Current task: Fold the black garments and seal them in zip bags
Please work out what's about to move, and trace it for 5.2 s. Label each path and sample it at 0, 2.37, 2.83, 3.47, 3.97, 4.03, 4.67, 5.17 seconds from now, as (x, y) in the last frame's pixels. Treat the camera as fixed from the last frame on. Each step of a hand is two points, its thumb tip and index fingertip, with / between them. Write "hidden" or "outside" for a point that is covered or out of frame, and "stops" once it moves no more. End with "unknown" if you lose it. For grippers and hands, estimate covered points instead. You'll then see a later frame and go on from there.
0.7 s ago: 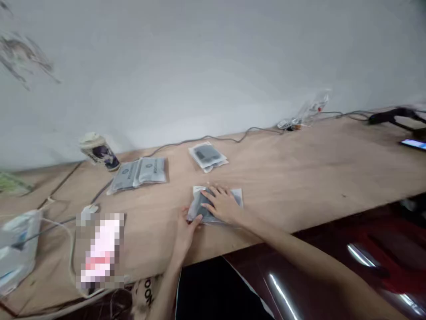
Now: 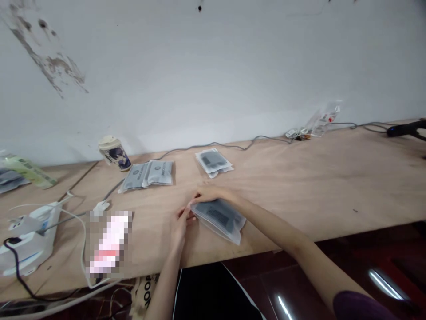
frosted zip bag with black garment: (218, 219) (215, 212) (216, 212) (188, 193) (175, 167) stops
frosted zip bag with white label: (214, 161) (214, 161) (214, 161) (214, 161) (214, 161) (214, 161) (212, 160) (231, 203)
left hand: (192, 205)/(193, 207) (207, 207)/(204, 211) (206, 209)/(203, 212) (183, 194)/(176, 192) (170, 167)/(162, 166) (170, 166)/(161, 164) (211, 170)/(210, 173) (229, 221)/(229, 230)
right hand: (190, 203)/(192, 205) (222, 195)/(225, 185) (217, 200)/(223, 188) (210, 199)/(213, 190) (216, 211)/(216, 203) (216, 212)/(216, 204) (230, 219)/(227, 224) (231, 215)/(233, 230)

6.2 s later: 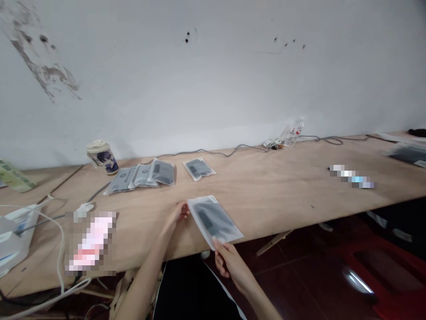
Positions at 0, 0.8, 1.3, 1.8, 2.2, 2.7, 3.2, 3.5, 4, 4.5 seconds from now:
frosted zip bag with white label: (214, 221) (210, 220) (213, 223) (217, 214) (234, 206) (231, 207) stops
black fabric balaclava: hidden hidden hidden (197, 231) (192, 221) (188, 216) (168, 219) (167, 218) (169, 216) (172, 216)
left hand: (189, 201)/(190, 206) (193, 222)/(189, 224) (211, 229)/(213, 238) (185, 223)/(189, 224) (175, 220)/(179, 220) (198, 226)/(196, 216) (137, 226)/(136, 222) (176, 227)/(173, 218) (118, 220)/(117, 219) (148, 210)/(149, 211)
right hand: (214, 237)/(217, 255) (208, 234)/(211, 254) (207, 237)/(209, 256) (226, 226)/(227, 243) (229, 219)/(228, 233) (220, 226)/(227, 247) (192, 228)/(197, 228) (183, 227)/(189, 216) (208, 215)/(209, 205) (200, 204)/(201, 204)

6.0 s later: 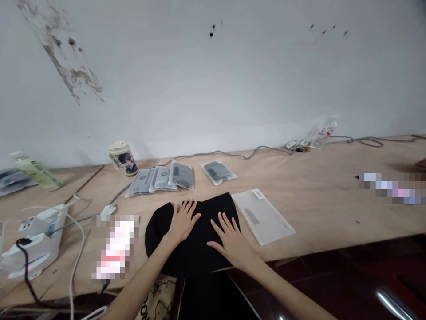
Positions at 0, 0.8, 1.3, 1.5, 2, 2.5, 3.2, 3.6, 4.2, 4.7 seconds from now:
black fabric balaclava: (194, 235) (197, 237) (197, 237) (196, 235) (196, 237) (199, 238) (199, 232) (194, 222) (194, 214) (194, 214)
left hand: (200, 214)/(198, 203) (200, 232)/(195, 218) (198, 212)/(194, 202) (195, 212)/(193, 201) (167, 256)/(167, 240) (161, 278)/(163, 265) (164, 259)/(159, 265) (160, 229)/(154, 231) (168, 206)/(163, 213) (166, 214)/(158, 216)
right hand: (209, 244)/(211, 221) (209, 208)/(203, 204) (203, 214)/(205, 198) (204, 213)/(207, 197) (226, 258)/(220, 235) (247, 267)/(241, 263) (250, 247)/(248, 250) (235, 206)/(233, 208) (224, 191)/(223, 190) (222, 193)/(222, 190)

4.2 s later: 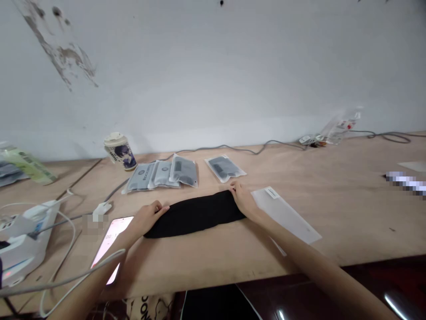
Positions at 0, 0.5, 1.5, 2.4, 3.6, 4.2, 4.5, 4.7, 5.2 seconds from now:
black fabric balaclava: (197, 214) (198, 214) (198, 217) (199, 218) (215, 215) stops
left hand: (169, 205)/(162, 212) (166, 214)/(157, 215) (161, 227)/(153, 222) (161, 221)/(151, 223) (186, 202)/(180, 202) (192, 224)/(179, 209) (185, 227)/(183, 214) stops
right hand: (231, 189)/(230, 187) (229, 191)/(229, 188) (201, 224)/(198, 209) (227, 194)/(228, 194) (170, 226)/(176, 224) (194, 197)/(192, 202) (203, 196)/(199, 200) (200, 198)/(199, 202) (201, 210)/(207, 212)

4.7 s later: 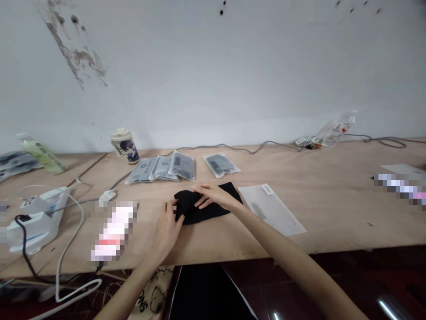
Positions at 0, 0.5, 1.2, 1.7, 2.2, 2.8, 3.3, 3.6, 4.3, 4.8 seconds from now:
black fabric balaclava: (206, 204) (205, 204) (207, 205) (206, 205) (208, 204) (215, 202) (215, 200) (214, 200) (210, 198) (196, 202)
left hand: (180, 214)/(179, 203) (180, 216)/(179, 205) (180, 219)/(181, 213) (180, 221)/(182, 215) (181, 221)/(183, 214) (204, 202)/(203, 191) (214, 206)/(215, 195) (216, 208)/(219, 199) (212, 205)/(218, 198) (187, 186)/(195, 186)
right hand: (194, 188)/(193, 192) (194, 198)/(200, 202) (202, 205)/(203, 202) (197, 194)/(203, 198) (202, 203)/(208, 201) (221, 193)/(221, 188) (228, 196)/(229, 188) (234, 198)/(245, 208) (219, 197)/(235, 183) (207, 217)/(196, 199)

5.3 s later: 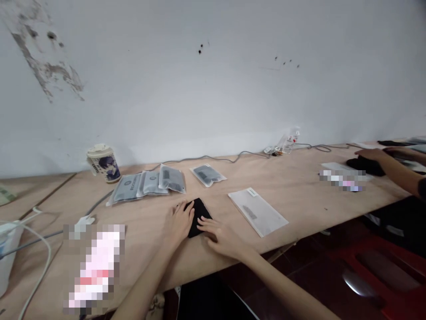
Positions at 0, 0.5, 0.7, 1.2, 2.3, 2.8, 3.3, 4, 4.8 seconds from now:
frosted zip bag with white label: (257, 212) (257, 212) (257, 212) (257, 212) (258, 210) (253, 203) (245, 198) (235, 196) (235, 194)
black fabric balaclava: (197, 217) (194, 216) (195, 217) (196, 215) (200, 209) (190, 197) (237, 215) (239, 216) (234, 200)
left hand: (192, 209)/(194, 203) (201, 193)/(200, 196) (200, 191)/(199, 195) (193, 187)/(193, 188) (202, 208)/(202, 206) (195, 197)/(189, 189) (226, 224)/(244, 211) (230, 222)/(244, 210) (235, 205)/(237, 196)
right hand: (208, 239)/(194, 228) (198, 230)/(196, 230) (200, 229)/(198, 228) (199, 215)/(202, 212) (235, 205)/(241, 205) (241, 207)/(236, 206) (240, 209)/(233, 206) (243, 201)/(239, 198) (252, 204)/(240, 198)

